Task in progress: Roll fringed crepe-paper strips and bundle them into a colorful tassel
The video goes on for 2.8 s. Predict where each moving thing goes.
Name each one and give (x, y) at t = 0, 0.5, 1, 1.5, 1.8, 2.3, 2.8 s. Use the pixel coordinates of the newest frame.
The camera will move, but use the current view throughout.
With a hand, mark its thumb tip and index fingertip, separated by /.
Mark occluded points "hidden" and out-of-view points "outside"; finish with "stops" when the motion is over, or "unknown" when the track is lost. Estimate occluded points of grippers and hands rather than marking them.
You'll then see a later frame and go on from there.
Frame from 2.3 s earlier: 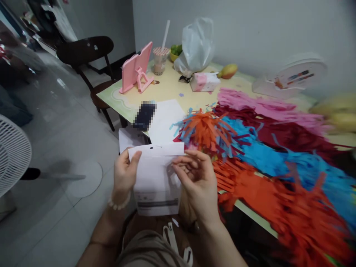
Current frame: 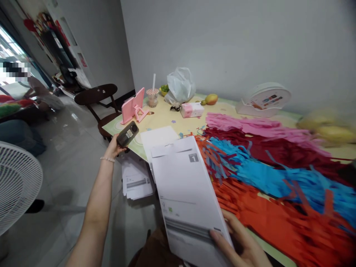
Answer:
white package printed with tassel garland: (188, 200) (161, 144) (157, 150) (158, 149) (159, 148) (161, 148) (163, 149)
multicolored tassel bundle: (214, 157) (214, 157) (203, 155) (205, 155) (202, 191) (187, 188) (183, 184)
left hand: (119, 134)/(124, 136) (112, 138)/(118, 142) (166, 174)/(165, 159) (154, 164)/(157, 156) (159, 162)/(160, 155) (160, 167)/(164, 157) (164, 171)/(169, 162)
right hand: (212, 221)/(207, 206) (155, 155)/(149, 145) (187, 151)/(186, 142) (208, 155)/(196, 142) (197, 193)/(182, 178) (182, 176)/(172, 168) (178, 176)/(168, 167)

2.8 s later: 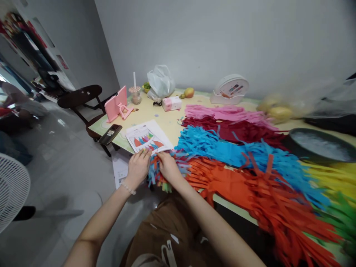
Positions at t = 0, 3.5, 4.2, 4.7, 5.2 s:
white package printed with tassel garland: (146, 141) (193, 257) (221, 194) (207, 208) (204, 218)
left hand: (148, 161)/(152, 152) (157, 222)/(160, 194) (179, 219)/(177, 204) (195, 216)/(187, 205) (196, 225)/(190, 213)
right hand: (161, 164)/(152, 157) (217, 220)/(209, 215) (212, 215)/(216, 211) (246, 219)/(242, 202) (212, 188)/(201, 188)

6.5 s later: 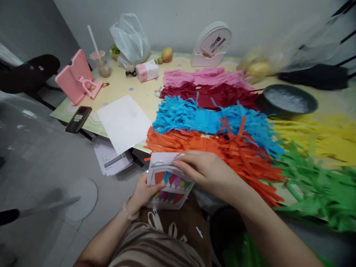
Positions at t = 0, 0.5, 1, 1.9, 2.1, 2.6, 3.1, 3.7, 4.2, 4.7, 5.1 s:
white package printed with tassel garland: (170, 183) (177, 187) (172, 178) (181, 184) (183, 185) (182, 177) (185, 190) (183, 197) (183, 200) (182, 204) (181, 204)
left hand: (166, 185)/(163, 179) (174, 193)/(169, 181) (169, 176)/(164, 171) (175, 188)/(172, 177) (177, 189)/(174, 178) (175, 175)/(170, 169) (169, 161)/(164, 149) (166, 161)/(166, 160) (169, 164)/(168, 158) (168, 166)/(171, 165) (173, 166)/(176, 165)
right hand: (172, 166)/(173, 174) (170, 174)/(176, 188) (206, 172)/(213, 155) (198, 164)/(198, 169) (183, 167)/(184, 178) (210, 166)/(218, 156) (213, 171)/(215, 167) (211, 174)/(211, 176) (210, 176)/(207, 174) (210, 177)/(202, 177) (204, 175)/(195, 171)

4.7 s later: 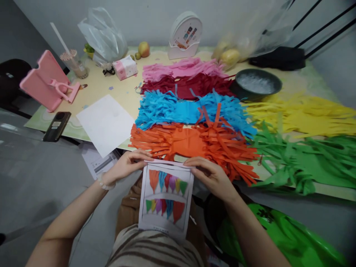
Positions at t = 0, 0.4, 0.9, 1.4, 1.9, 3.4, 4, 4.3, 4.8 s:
white package printed with tassel garland: (166, 197) (166, 198) (167, 199) (168, 202) (170, 204) (117, 171) (115, 175) (109, 180) (162, 199)
left hand: (150, 163)/(154, 161) (155, 161)/(159, 160) (157, 163)/(160, 168) (152, 168)/(162, 168) (154, 180)/(162, 178) (123, 160)/(125, 162) (122, 159)/(126, 162) (113, 162)/(119, 162) (162, 168)/(164, 165)
right hand: (190, 167)/(184, 168) (184, 166)/(178, 163) (185, 166)/(179, 166) (194, 174)/(184, 174) (189, 185)/(182, 179) (125, 138)/(121, 140) (124, 137)/(121, 134) (130, 136)/(135, 127) (174, 174)/(178, 161)

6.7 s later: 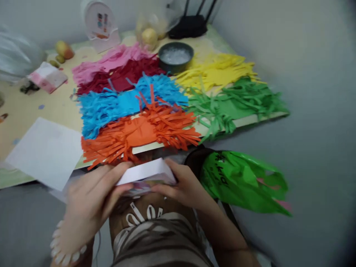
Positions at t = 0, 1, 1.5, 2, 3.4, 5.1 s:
white package printed with tassel garland: (146, 178) (208, 226) (224, 238) hidden hidden hidden
left hand: (129, 188)/(133, 171) (134, 175)/(134, 169) unknown

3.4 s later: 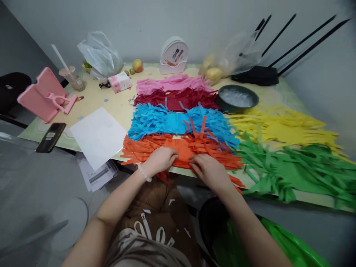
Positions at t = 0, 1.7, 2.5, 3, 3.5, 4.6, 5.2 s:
orange fringed crepe-paper strip: (182, 154) hidden (147, 146) (158, 130) (163, 142) (163, 149) (160, 149)
right hand: (191, 162)/(190, 165) (185, 179)/(180, 171) (161, 132)/(155, 128) (174, 128)/(171, 128) (193, 143)/(195, 149) (178, 143)/(190, 152) (194, 152)/(183, 154)

